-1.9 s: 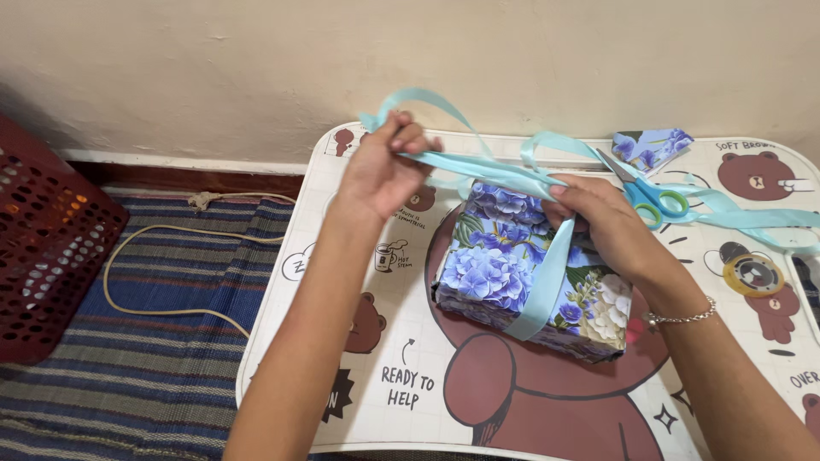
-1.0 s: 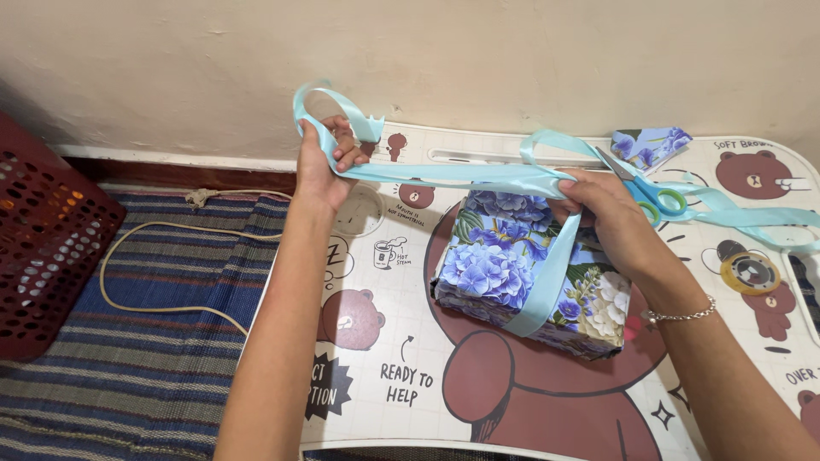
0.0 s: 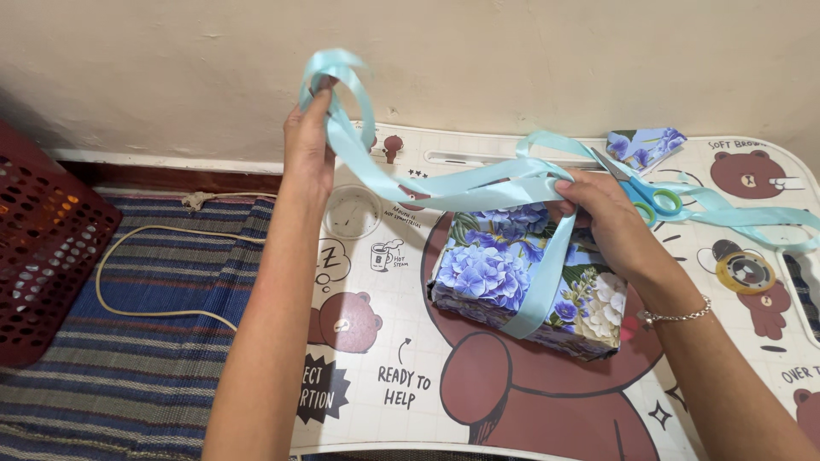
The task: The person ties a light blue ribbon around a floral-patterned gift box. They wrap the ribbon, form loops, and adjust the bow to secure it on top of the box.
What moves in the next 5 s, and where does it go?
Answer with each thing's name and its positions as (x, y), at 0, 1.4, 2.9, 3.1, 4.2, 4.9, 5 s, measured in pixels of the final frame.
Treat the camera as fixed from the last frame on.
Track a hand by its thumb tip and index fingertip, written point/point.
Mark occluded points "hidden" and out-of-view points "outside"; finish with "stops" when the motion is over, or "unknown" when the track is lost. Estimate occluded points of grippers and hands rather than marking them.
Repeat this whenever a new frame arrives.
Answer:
light blue satin ribbon: (525, 184) (545, 185) (566, 170) (564, 169) (558, 192) (577, 194) (571, 191)
left hand: (325, 91)/(335, 86) (565, 223)/(546, 224) (560, 222)/(567, 223) (564, 222)/(565, 221) (554, 219)/(550, 214) (557, 222)/(561, 207) (560, 214)/(558, 205)
right hand: (563, 183)/(574, 214) (570, 182)/(569, 214) (602, 166)/(565, 136) (597, 181)/(550, 143) (563, 220)/(550, 209) (558, 235)/(551, 216) (564, 244)/(552, 213)

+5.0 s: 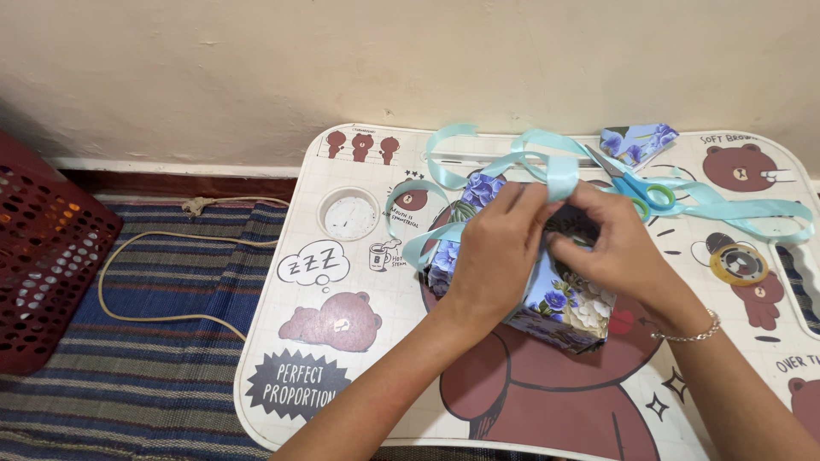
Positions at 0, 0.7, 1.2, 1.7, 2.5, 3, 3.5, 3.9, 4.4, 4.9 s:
floral-wrapped gift box: (530, 266) (530, 266) (525, 262) (524, 259) (521, 263) (528, 263) (533, 249) (530, 247) (535, 246) (543, 242)
light blue satin ribbon: (559, 187) (552, 202) (550, 220) (553, 205) (548, 222) (542, 235) (538, 231) (535, 226) (541, 226) (542, 223)
left hand: (548, 210)/(546, 201) (547, 208)/(540, 226) (533, 198)/(524, 213) (539, 205)/(527, 223) (548, 218)/(540, 224) (541, 224)/(526, 214) (528, 230)/(509, 197) (529, 228)/(510, 188) (531, 223)/(505, 179) (533, 219)/(503, 227)
right hand: (554, 239)/(541, 209) (557, 212)/(557, 179) (581, 191)/(562, 187) (762, 290)/(736, 243) (567, 224)/(558, 209) (560, 245)/(560, 241) (558, 235)/(564, 238) (554, 231)/(561, 238) (557, 234)/(565, 216) (560, 233)/(570, 233)

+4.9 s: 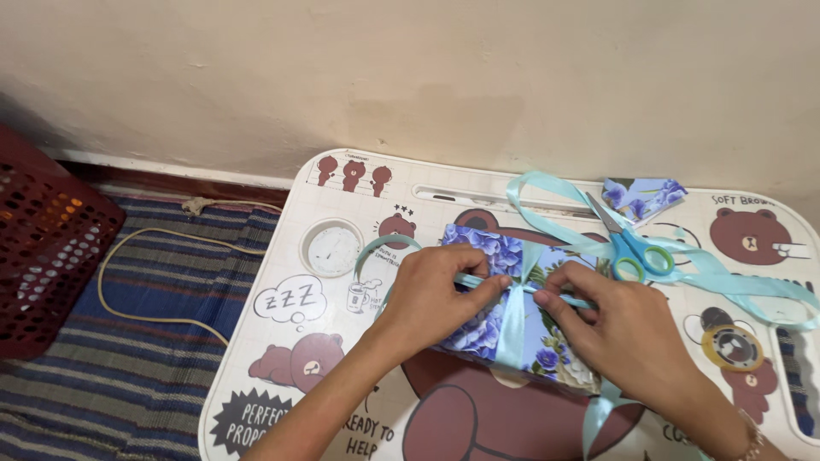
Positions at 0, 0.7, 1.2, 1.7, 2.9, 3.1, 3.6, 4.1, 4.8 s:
floral-wrapped gift box: (520, 305) (517, 318) (511, 320) (516, 333) (524, 344) (519, 354) (517, 356) (493, 348) (485, 327)
light blue satin ribbon: (520, 286) (517, 298) (507, 298) (515, 315) (518, 328) (519, 339) (517, 341) (492, 337) (481, 309)
left hand: (508, 285)/(478, 287) (501, 298)/(473, 296) (492, 297)/(472, 303) (492, 305)/(462, 316) (482, 343)/(474, 344) (488, 364)/(473, 357) (507, 373)/(487, 364) (474, 368)/(472, 367) (463, 312)/(431, 327)
right hand: (539, 297)/(552, 295) (527, 297)/(540, 250) (517, 304)/(530, 254) (571, 350)/(573, 340) (565, 350)/(591, 356) (562, 357)/(598, 368) (562, 346)/(600, 360) (533, 338)/(571, 356) (515, 310)/(539, 322)

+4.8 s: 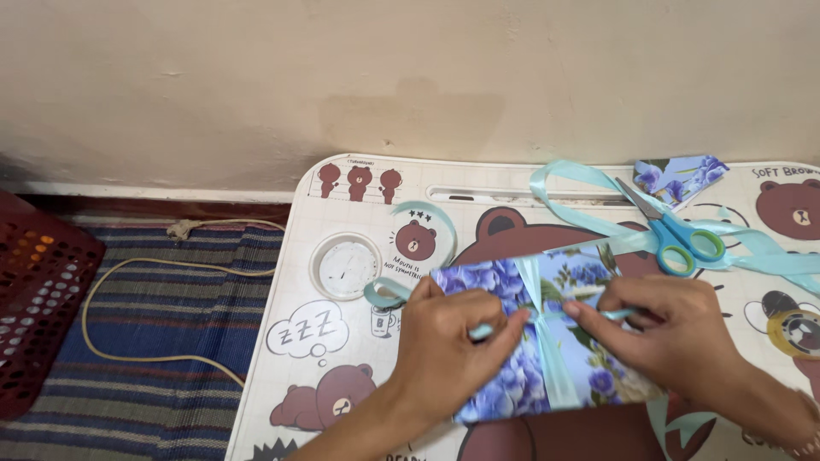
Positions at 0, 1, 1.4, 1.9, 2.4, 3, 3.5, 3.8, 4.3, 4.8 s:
floral-wrapped gift box: (541, 333) (532, 308) (525, 262) (526, 250) stops
light blue satin ribbon: (539, 316) (533, 292) (522, 242) (527, 232) stops
left hand: (526, 325)/(490, 345) (504, 312)/(486, 334) (504, 237)/(468, 264) (477, 230)/(459, 220) (465, 251)/(433, 258) (452, 235)/(415, 263) (435, 236)/(420, 240) (446, 233)/(422, 252) (421, 238)/(423, 249) (423, 336)/(423, 278)
right hand: (574, 311)/(603, 322) (562, 280)/(593, 293) (551, 230)/(579, 242) (556, 217)/(587, 237) (561, 219)/(589, 239) (568, 222)/(599, 237) (583, 231)/(606, 242) (574, 233)/(605, 232) (612, 233)/(614, 226) (621, 245)/(616, 226)

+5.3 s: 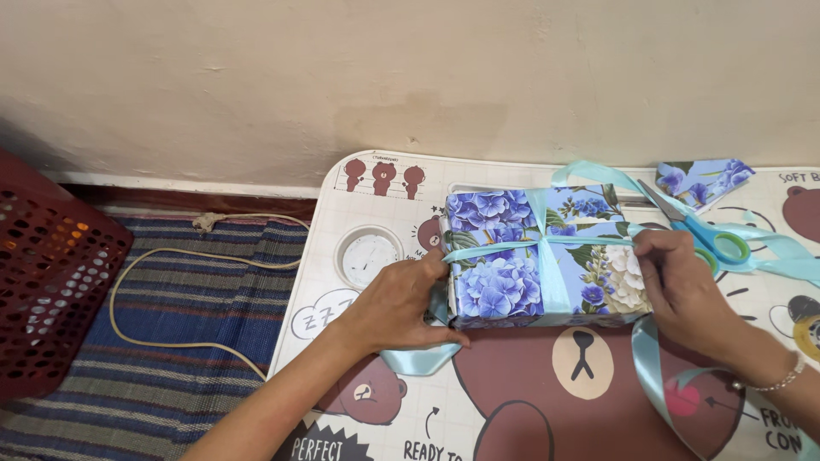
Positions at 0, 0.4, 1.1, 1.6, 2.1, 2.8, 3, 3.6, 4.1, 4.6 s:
floral-wrapped gift box: (546, 254) (548, 251) (601, 243) (568, 251) (574, 249) (625, 257) (621, 256) (633, 257) (628, 258) (608, 258)
light blue satin ribbon: (543, 239) (547, 234) (602, 242) (568, 244) (574, 243) (628, 255) (642, 263) (645, 267) (650, 291) (621, 250)
left hand: (469, 345)/(447, 259) (471, 322)/(450, 256) (528, 186)/(497, 215) (516, 209)/(460, 222) (529, 208)/(494, 213) (654, 268)/(624, 203) (619, 258)/(626, 201) (608, 270)/(618, 220) (614, 248)/(606, 239) (615, 225)/(605, 218)
right hand: (640, 267)/(648, 248) (627, 305)/(617, 232) (736, 214)/(661, 220) (665, 216)/(653, 227) (653, 212)/(664, 189) (625, 221)/(625, 198) (628, 231)/(633, 210) (631, 236)/(636, 218) (634, 240)/(643, 218) (637, 243)/(644, 206)

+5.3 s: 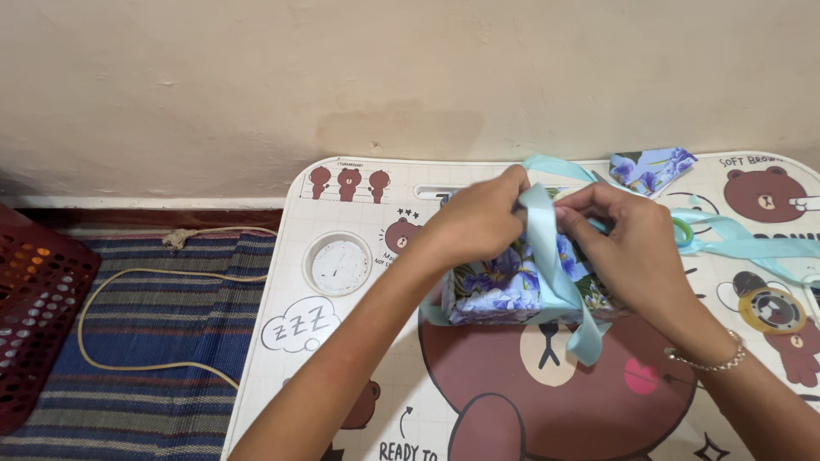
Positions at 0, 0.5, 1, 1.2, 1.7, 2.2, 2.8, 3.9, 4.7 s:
floral-wrapped gift box: (541, 256) (535, 260) (524, 261) stops
light blue satin ribbon: (542, 230) (561, 218) (572, 248) (570, 248) (572, 250) (525, 228) (562, 257) (525, 227) (529, 225)
left hand: (523, 215)/(521, 198) (538, 211)/(546, 154) (564, 222)/(585, 177) (573, 222)/(601, 173) (553, 208)/(574, 197) (430, 141)/(435, 134) (522, 207)/(532, 173) (518, 231)/(509, 219) (513, 251)/(537, 234)
right hand: (565, 215)/(562, 208) (556, 226)/(540, 210) (548, 253)/(559, 241) (552, 239)/(563, 235) (536, 232)/(535, 235) (530, 223)/(531, 234) (529, 221)/(531, 236) (538, 224)/(539, 216) (542, 212)/(551, 217)

